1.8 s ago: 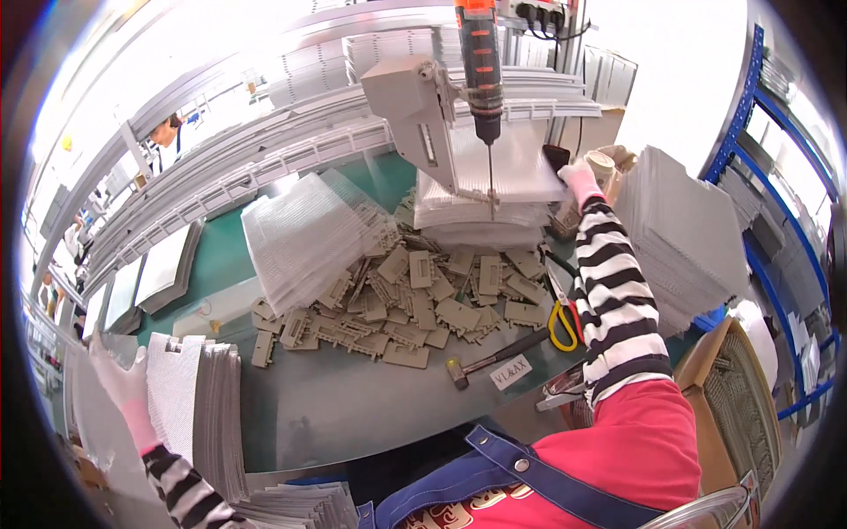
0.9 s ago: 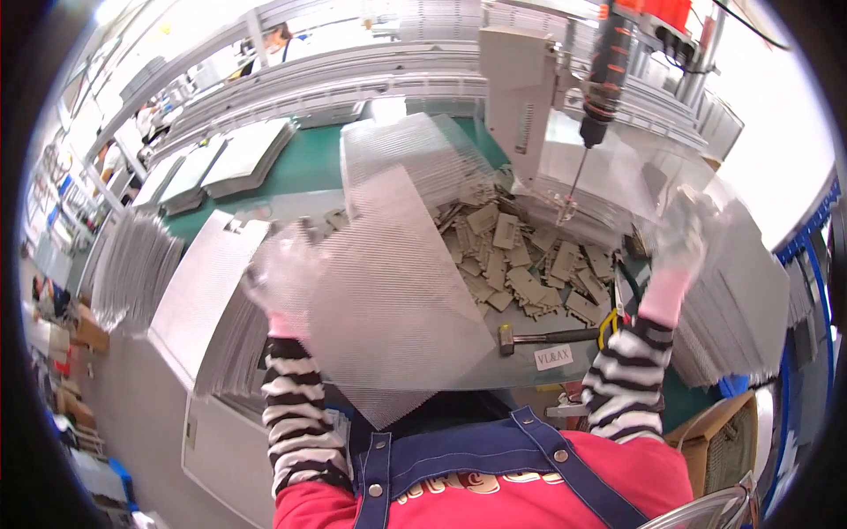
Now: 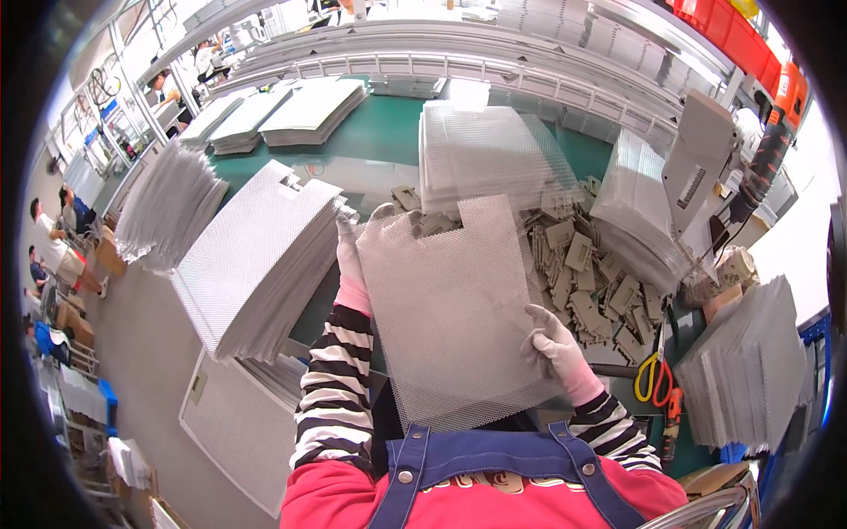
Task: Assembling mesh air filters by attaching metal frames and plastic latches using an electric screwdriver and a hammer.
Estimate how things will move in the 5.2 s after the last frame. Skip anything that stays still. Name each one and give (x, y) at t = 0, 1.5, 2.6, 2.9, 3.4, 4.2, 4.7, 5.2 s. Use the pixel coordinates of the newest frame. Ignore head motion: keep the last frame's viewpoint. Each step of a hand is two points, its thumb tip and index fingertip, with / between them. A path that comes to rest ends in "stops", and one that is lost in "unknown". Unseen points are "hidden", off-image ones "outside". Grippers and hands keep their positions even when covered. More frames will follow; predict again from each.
notched metal mesh filter sheet: (447, 311) (453, 325) (442, 310) (441, 313) (431, 308) (441, 304) (426, 308) (440, 297)
thin metal mesh sheet: (642, 192) (642, 192) (642, 192) (652, 209) (569, 253) (434, 322) hidden hidden
coarse metal mesh sheet: (765, 354) (765, 354) (765, 354) (765, 354) (765, 354) (765, 354) (774, 355) (810, 386)
left hand: (336, 215)/(390, 210) (344, 214)/(395, 204) (324, 220)/(370, 206) (333, 212)/(374, 207) (327, 209)/(377, 205) (358, 198)/(374, 197) (445, 177)/(468, 175) (326, 200)/(358, 191)
right hand: (534, 338)/(527, 311) (536, 334)/(533, 307) (699, 235)/(717, 228) (695, 235)/(708, 231) (643, 282)/(644, 251) (545, 354)/(551, 324) (781, 401)/(804, 395) unknown

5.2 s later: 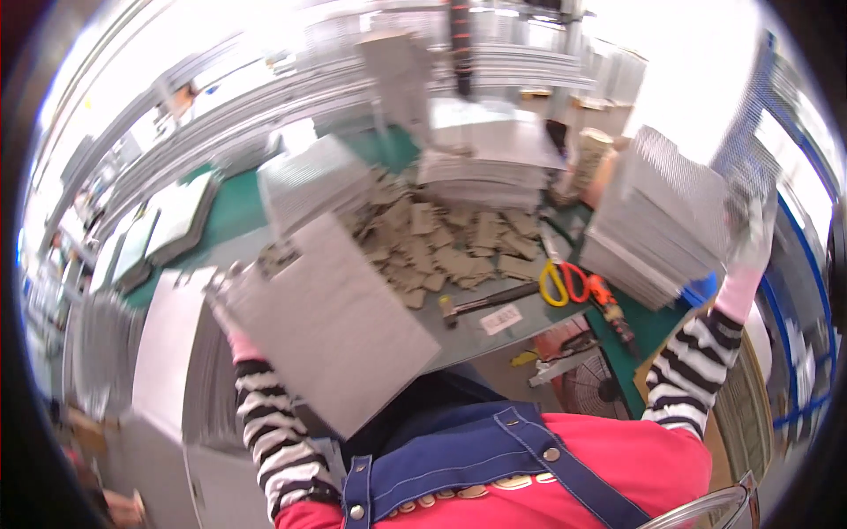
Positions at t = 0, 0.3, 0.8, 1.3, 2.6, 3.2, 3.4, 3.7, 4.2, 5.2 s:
notched metal mesh filter sheet: (328, 324) (331, 331) (335, 327) (378, 337) (378, 323) (378, 334) (375, 334) (378, 329) (374, 334) (379, 325)
coarse metal mesh sheet: (721, 179) (341, 296) (335, 327) hidden hidden hidden hidden hidden hidden hidden
beige plastic latch: hidden hidden hidden hidden hidden (358, 232) (356, 245) (358, 263) (345, 264) (360, 272)
left hand: (203, 292)/(223, 273) (202, 293)/(237, 261) (206, 292)/(247, 273) (237, 384)/(277, 288) (254, 325)/(302, 308) (249, 314)/(317, 260) (255, 303)/(319, 260) (302, 286)/(302, 256) (318, 288)/(318, 280) (325, 297)/(323, 279)
right hand: (742, 195)/(754, 179) (451, 301)/(447, 268) (419, 328)/(416, 298) (466, 394)/(465, 386) (516, 270)/(519, 256) (374, 228)/(378, 232) (371, 232)/(369, 239) (368, 248)/(378, 248) (357, 248)/(361, 246) (396, 252)/(384, 249)

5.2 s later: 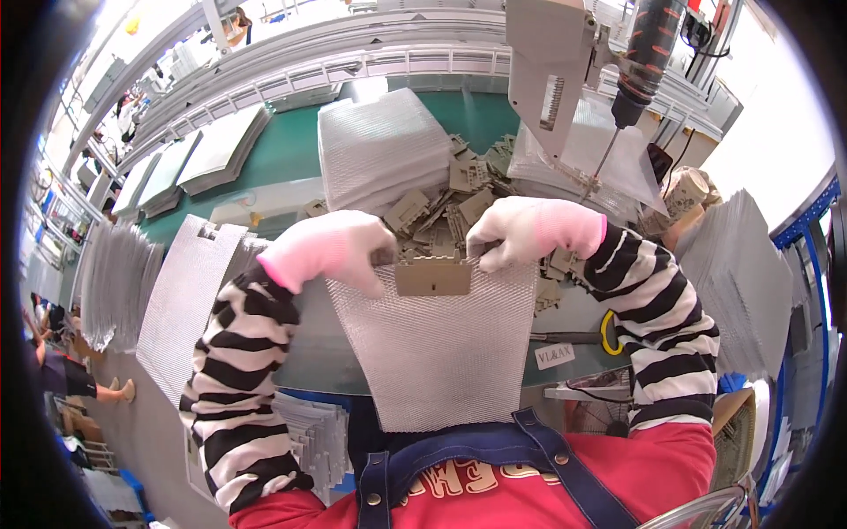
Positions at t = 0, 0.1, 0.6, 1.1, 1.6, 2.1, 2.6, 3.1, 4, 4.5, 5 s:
notched metal mesh filter sheet: (439, 344) (438, 343) (429, 350) (439, 360) (440, 359) (437, 363) (434, 350) (430, 360) (444, 345) (437, 350) (441, 351)
beige plastic latch: (433, 276) (433, 277) (425, 280) (448, 292) (448, 293) (441, 301) (438, 294) (447, 303) (436, 288) (435, 297) (435, 306)
aluminium frame strip: hidden hidden hidden hidden outside (392, 259) (397, 269) (385, 288) (442, 265) (461, 254) (436, 283)
left hand: (385, 298)/(385, 270) (379, 293)/(381, 265) (339, 291)/(337, 264) (341, 297)/(345, 279) (343, 281)/(360, 277) (341, 295)/(352, 289) (345, 293)/(353, 288) (362, 301)/(360, 284) (362, 305)/(350, 287) (464, 278)/(448, 261) (350, 329)/(335, 306)
right hand: (481, 267)/(466, 255) (461, 270)/(433, 251) (418, 117)/(401, 97) (460, 45)/(466, 39) outside (457, 225)/(433, 200) (431, 271)/(401, 257) (457, 288)/(425, 273) (536, 269)/(531, 261) (506, 270)/(502, 249) (539, 278)/(538, 272)

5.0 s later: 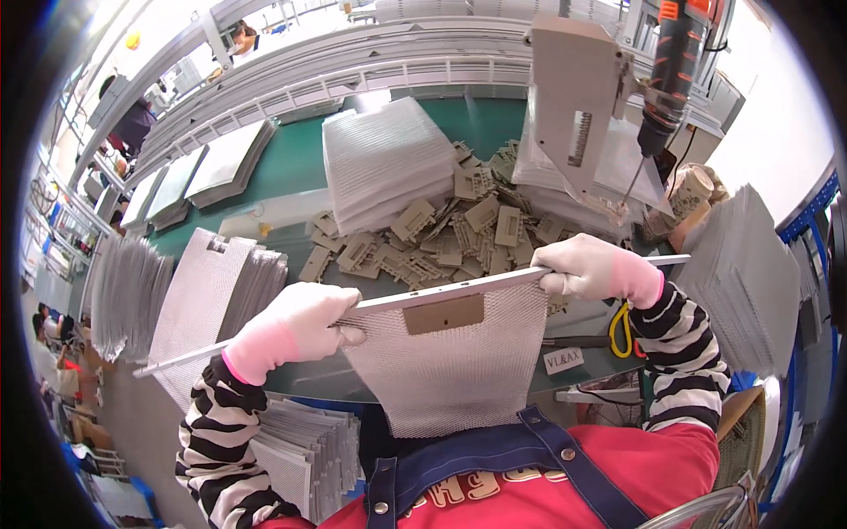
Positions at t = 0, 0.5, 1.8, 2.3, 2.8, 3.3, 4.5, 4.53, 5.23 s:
notched metal mesh filter sheet: (450, 360) (441, 369) (426, 387) (451, 360) (455, 353) (436, 355) (430, 377) (419, 383) (417, 402)
beige plastic latch: (443, 315) (437, 321) (389, 306) (452, 272) (458, 263) (408, 266) (339, 393) (332, 404) (325, 430)
aluminium frame strip: (443, 292) (430, 305) (408, 257) (440, 244) (447, 238) (400, 243) (399, 298) (396, 305) (415, 322)
left hand: (360, 340)/(344, 317) (355, 344)/(338, 326) (306, 326)/(297, 303) (335, 340)/(338, 338) (369, 426)/(375, 415) (381, 466)/(389, 454) (355, 419)/(351, 397) (332, 399)/(327, 372) (389, 349)/(390, 331)
right hand: (546, 284)/(545, 278) (527, 313)/(520, 280) (552, 386)/(546, 372) (551, 375)/(547, 363) (554, 375)/(551, 364) (536, 409)/(535, 395) (528, 315)/(519, 305) (522, 317)/(510, 307) (505, 312)/(479, 302)

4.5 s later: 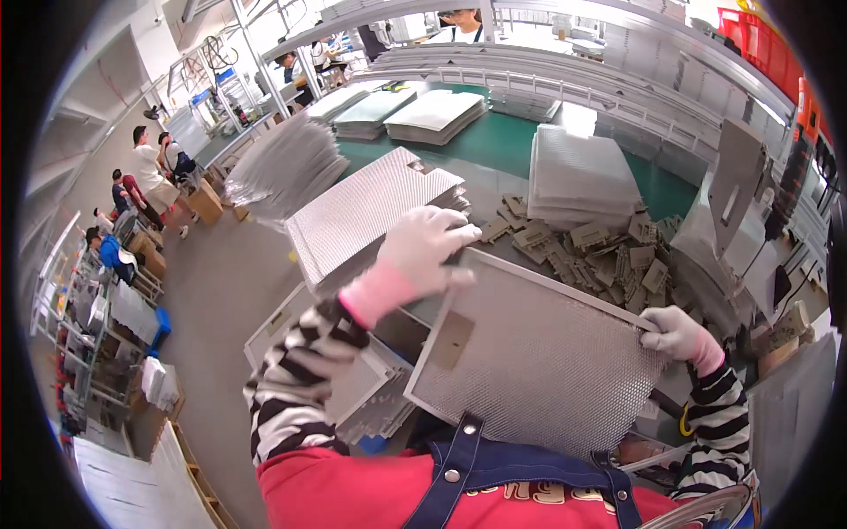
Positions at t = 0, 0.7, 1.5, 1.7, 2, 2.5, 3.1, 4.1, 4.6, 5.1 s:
notched metal mesh filter sheet: (536, 360) (534, 368) (532, 376) (533, 379) (524, 370) (539, 376) (544, 392) (624, 311) (605, 345) (621, 355)
beige plastic latch: (453, 340) (440, 353) (436, 359) (437, 359) (431, 366) (438, 357) (450, 371) (598, 363) (582, 410) (596, 412)
aluminium frame strip: (556, 287) (571, 303) (561, 313) (563, 313) (567, 315) (579, 323) (607, 341) (708, 374) (662, 377) (668, 393)
left hand: (476, 325)/(481, 304) (545, 310)/(545, 302) (531, 318)/(528, 309) (536, 319)/(525, 307) (551, 325)/(543, 310) (558, 325)/(541, 320) (579, 383)/(603, 347) (565, 271)/(567, 256) (558, 247)/(558, 266) (590, 260)/(599, 262)
right hand: (643, 341)/(636, 332) (638, 327)/(621, 312) (627, 338)/(615, 321) (622, 341)/(617, 336) (621, 339)/(618, 332) (626, 333)/(627, 351) (615, 375)/(629, 337) (699, 336)/(710, 309) (673, 311)/(671, 305) (691, 322)/(704, 307)

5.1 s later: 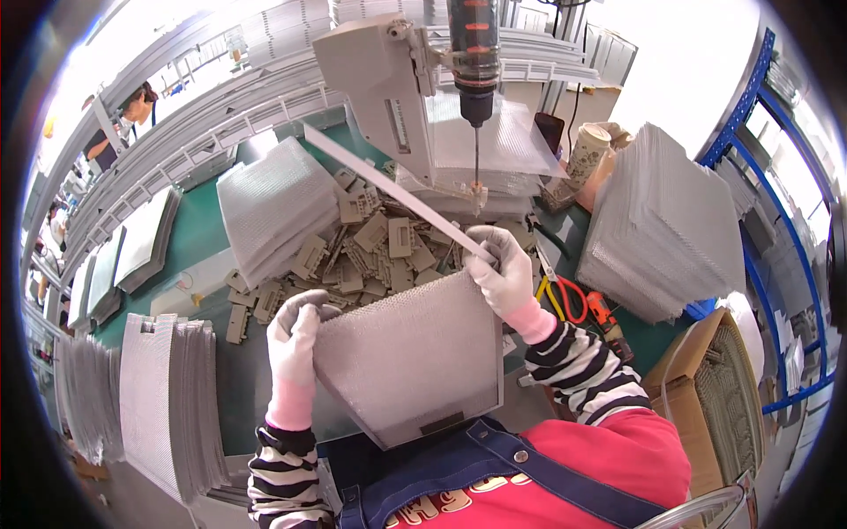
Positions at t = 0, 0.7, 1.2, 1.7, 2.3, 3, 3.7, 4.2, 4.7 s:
notched metal mesh filter sheet: (417, 357) (409, 362) (408, 367) (402, 368) (414, 370) (420, 391) (266, 404) (260, 380) (262, 372)
beige plastic latch: (442, 423) (434, 428) (432, 429) (424, 435) (425, 435) (422, 444) hidden hidden hidden
aluminium frame strip: (499, 344) (492, 345) (491, 344) (490, 349) (497, 359) (495, 381) (236, 398) (257, 365) (257, 354)
hammer with yellow tip: (503, 333) (503, 333) (503, 333) (503, 333) (503, 333) (503, 333) (503, 333) (456, 339) (619, 269)
left hand: (309, 306)/(322, 296) (252, 237)/(271, 198) (255, 288)/(283, 277) (272, 290)/(290, 301) (345, 332)/(323, 309) (375, 345)/(361, 324) (388, 418)/(326, 395) (406, 383)/(370, 372) (416, 386)/(369, 357)
right hand: (467, 260)/(471, 232) (474, 286)/(454, 246) (479, 300)/(467, 254) (399, 307)/(379, 294) (363, 321)/(353, 300) (391, 367)/(376, 336) (365, 429)/(340, 393) (459, 343)/(439, 330) (499, 331)/(473, 332)

